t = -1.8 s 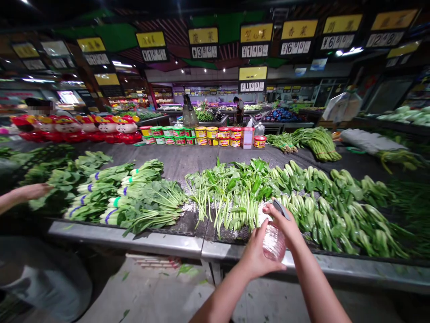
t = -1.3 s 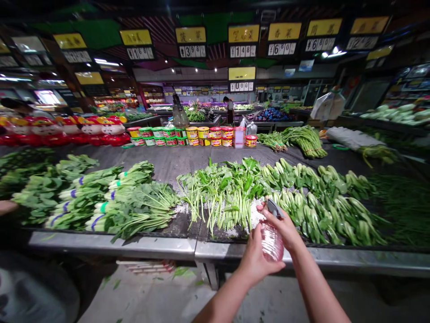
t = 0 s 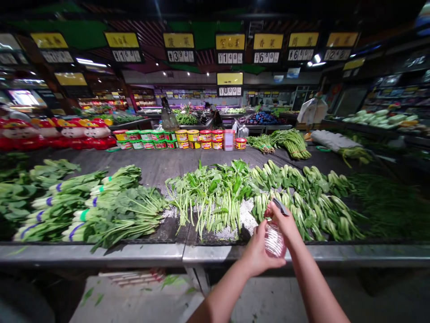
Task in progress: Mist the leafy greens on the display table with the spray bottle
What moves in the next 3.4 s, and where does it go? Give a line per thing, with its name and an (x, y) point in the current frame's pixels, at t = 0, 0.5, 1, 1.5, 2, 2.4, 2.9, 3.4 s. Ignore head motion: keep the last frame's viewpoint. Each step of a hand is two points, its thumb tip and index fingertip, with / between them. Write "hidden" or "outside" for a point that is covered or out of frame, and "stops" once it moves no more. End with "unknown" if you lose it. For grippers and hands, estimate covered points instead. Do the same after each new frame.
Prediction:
pink translucent spray bottle: (275, 236) (269, 246) (266, 258) (268, 270) (272, 269) (271, 274) (268, 271) (273, 258)
right hand: (271, 203)/(267, 205) (265, 211)/(260, 211) (260, 221)/(256, 225) (258, 230)/(256, 243) (260, 233)/(256, 233) (257, 240)/(252, 239) (252, 233)/(249, 243) (262, 220)/(258, 228)

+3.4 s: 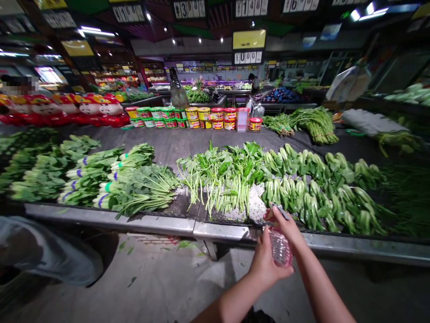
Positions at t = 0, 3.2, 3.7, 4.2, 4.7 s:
pink translucent spray bottle: (280, 244) (322, 205) (331, 206) (340, 206) (350, 209)
left hand: (294, 275)/(267, 227) (336, 230)/(309, 188) (344, 233)/(316, 190) unknown
right hand: (273, 208)/(267, 214) (320, 173)/(311, 179) (330, 178)/(319, 178) (346, 176)/(333, 181) (355, 178)/(340, 180)

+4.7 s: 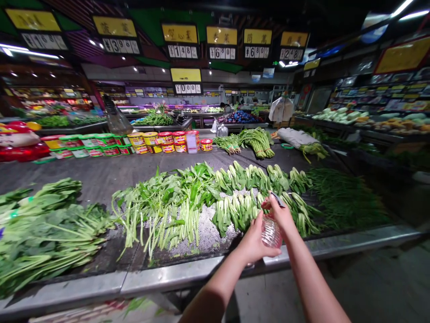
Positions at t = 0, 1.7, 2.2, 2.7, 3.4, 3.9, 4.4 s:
pink translucent spray bottle: (271, 228) (269, 272) (261, 275) (264, 272) (302, 264) (310, 267) (303, 253)
left hand: (282, 258)/(262, 210) (284, 312)/(255, 248) (277, 313)/(249, 251) (281, 308)/(251, 251) (324, 301)/(284, 243) (334, 304)/(292, 245) unknown
right hand: (270, 196)/(265, 198) (263, 229)/(258, 236) (254, 231)/(250, 239) (256, 230)/(251, 236) (291, 223)/(286, 231) (296, 226)/(291, 236) (295, 216)/(288, 220)

